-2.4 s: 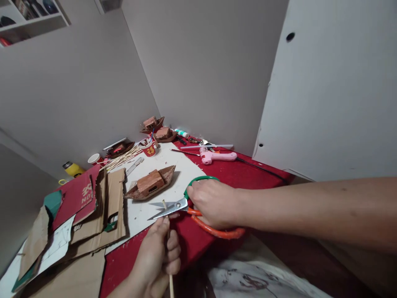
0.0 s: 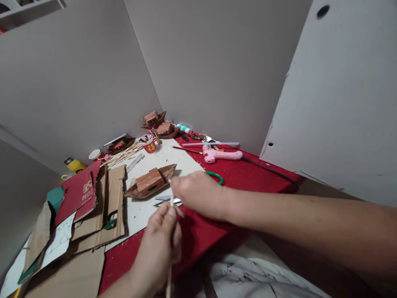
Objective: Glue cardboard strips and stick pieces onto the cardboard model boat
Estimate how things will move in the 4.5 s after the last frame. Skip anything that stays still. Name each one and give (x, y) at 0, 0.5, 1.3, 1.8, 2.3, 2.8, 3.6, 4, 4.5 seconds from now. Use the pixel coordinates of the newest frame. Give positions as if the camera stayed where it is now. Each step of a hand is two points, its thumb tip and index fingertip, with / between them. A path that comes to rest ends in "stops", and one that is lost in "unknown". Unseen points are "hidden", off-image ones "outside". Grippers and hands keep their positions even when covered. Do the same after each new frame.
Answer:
scissors with green and orange handles: (189, 197) (189, 197) (191, 196) (192, 199) (204, 206) (190, 214) (192, 215) (186, 206) (185, 203)
long wooden stick: (171, 248) (161, 245) (145, 243) (134, 243) (136, 241) (148, 241) (153, 247) (160, 245) (154, 236)
left hand: (182, 208)/(180, 219) (171, 207)/(172, 203) (157, 205)/(162, 211) (143, 207)/(145, 212) (141, 207)/(145, 213) (153, 216)/(156, 218) (163, 216)/(156, 234) (167, 205)/(157, 222) (156, 200)/(158, 205)

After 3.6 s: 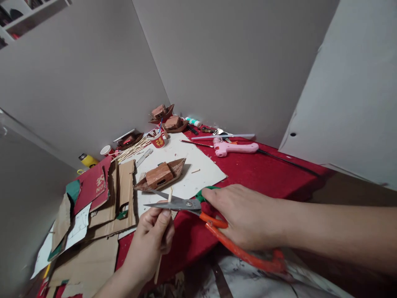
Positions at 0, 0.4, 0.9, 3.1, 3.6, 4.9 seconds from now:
scissors with green and orange handles: (202, 209) (195, 199) (194, 197) (210, 189) stops
long wooden stick: (163, 237) (168, 235) (162, 226) hidden (146, 150) (146, 154)
short wooden stick piece: hidden hidden hidden (236, 222) (204, 198) (187, 203)
left hand: (172, 208)/(166, 225) (176, 198)/(167, 213) (166, 192)/(168, 197) unknown
right hand: (214, 221)/(215, 214) (206, 210)/(205, 199) (210, 217)/(208, 212) (224, 228)/(236, 264) (200, 199)/(203, 214) (193, 207)/(190, 211)

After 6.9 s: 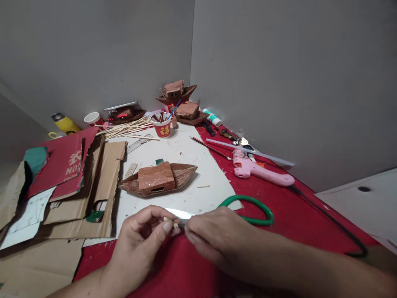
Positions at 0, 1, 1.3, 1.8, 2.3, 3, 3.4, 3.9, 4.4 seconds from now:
scissors with green and orange handles: (218, 209) (218, 209) (213, 223) (215, 221) (205, 218) (188, 213) (184, 213) (185, 216) (186, 218)
short wooden stick piece: (172, 223) (161, 202) (159, 209) (153, 207) (133, 218) (132, 219) (137, 212) (136, 217) (136, 226)
left hand: (173, 223)/(177, 224) (153, 206)/(153, 202) (155, 202)/(150, 203) (152, 206)/(148, 201) (132, 219)/(125, 210) (124, 221)/(110, 219) (129, 214)/(119, 208) (133, 216)/(124, 215) (134, 222)/(128, 220)
right hand: (191, 236)/(196, 246) (201, 238)/(208, 252) (213, 218)/(211, 218) (264, 245)/(226, 219) unknown

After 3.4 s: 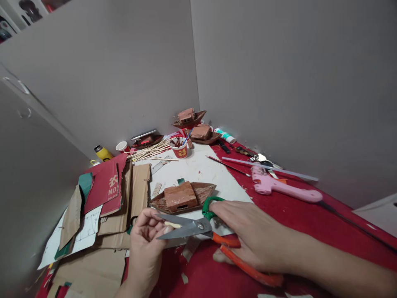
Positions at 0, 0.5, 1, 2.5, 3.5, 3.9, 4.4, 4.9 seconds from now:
scissors with green and orange handles: (212, 229) (213, 232) (214, 234) (212, 232) (213, 241) (215, 262) (223, 268) (229, 270)
short wooden stick piece: (173, 224) (174, 228) (175, 234) (184, 240) (178, 257) (160, 294) outside (181, 296)
left hand: (169, 225)/(159, 221) (173, 226)/(164, 226) (174, 231)/(168, 230) (185, 244)/(178, 239) (175, 263)/(174, 260) (157, 297)/(159, 280) outside outside/(173, 292)
right hand: (212, 254)/(214, 222) (211, 254)/(216, 227) (212, 254)/(223, 233) (208, 255)/(208, 219) (226, 250)/(231, 248) (219, 292)/(231, 274) outside/(233, 274) outside/(248, 283)

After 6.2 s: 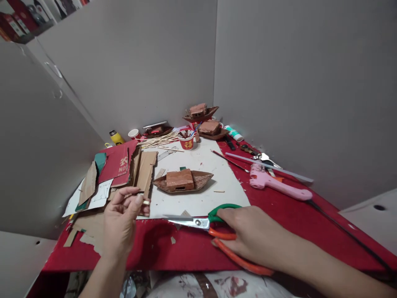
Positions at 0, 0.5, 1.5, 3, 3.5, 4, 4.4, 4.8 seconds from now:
scissors with green and orange handles: (210, 223) (195, 229) (195, 229) (196, 229) (195, 232) (192, 221) (199, 203) (194, 205)
short wooden stick piece: (146, 202) (183, 205) (179, 190) (178, 193) (151, 182) (153, 180) (153, 186) (161, 195)
left hand: (144, 195)/(139, 191) (180, 203)/(182, 194) (177, 194)/(179, 190) (181, 195)/(180, 193) (150, 178)/(147, 180) (154, 183)/(151, 179) (155, 188)/(152, 185) (160, 200)/(159, 197)
right hand: (216, 234)/(223, 230) (191, 212)/(191, 208) (192, 211)/(198, 217) (198, 237)/(204, 228) (215, 236)/(208, 231) (201, 232)/(203, 220) (200, 216)/(204, 207) (194, 223)/(196, 205)

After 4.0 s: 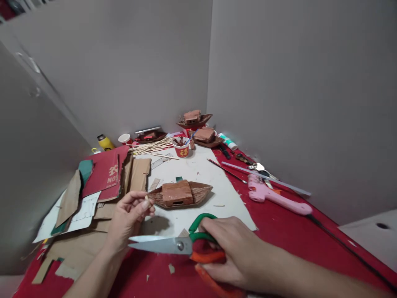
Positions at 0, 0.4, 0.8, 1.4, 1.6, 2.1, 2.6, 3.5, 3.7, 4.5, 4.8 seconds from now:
scissors with green and orange handles: (192, 246) (200, 224) (194, 226) (192, 229) (194, 232) (196, 235) (197, 235) (198, 228) (196, 226) (199, 231) (199, 233)
short wooden stick piece: (147, 199) (148, 207) (158, 219) (163, 223) (166, 226) (167, 225) (172, 232) (165, 220) (166, 220) (168, 224) (168, 225)
left hand: (149, 203)/(145, 197) (150, 211)/(147, 206) (157, 226)/(155, 220) (163, 229)/(161, 226) (166, 231)/(165, 230) (165, 230)/(165, 231) (173, 237)/(173, 244) (165, 227)/(165, 225) (165, 229)/(165, 225) (166, 230)/(166, 229) (166, 233)/(165, 232)
right hand: (204, 262)/(206, 246) (203, 242)/(207, 231) (196, 250)/(197, 227) (193, 257)/(193, 225) (197, 248)/(196, 228) (204, 249)/(206, 240) (201, 248)/(199, 232) (194, 243)/(201, 227) (191, 246)/(199, 224) (195, 248)/(209, 235) (197, 247)/(211, 238)

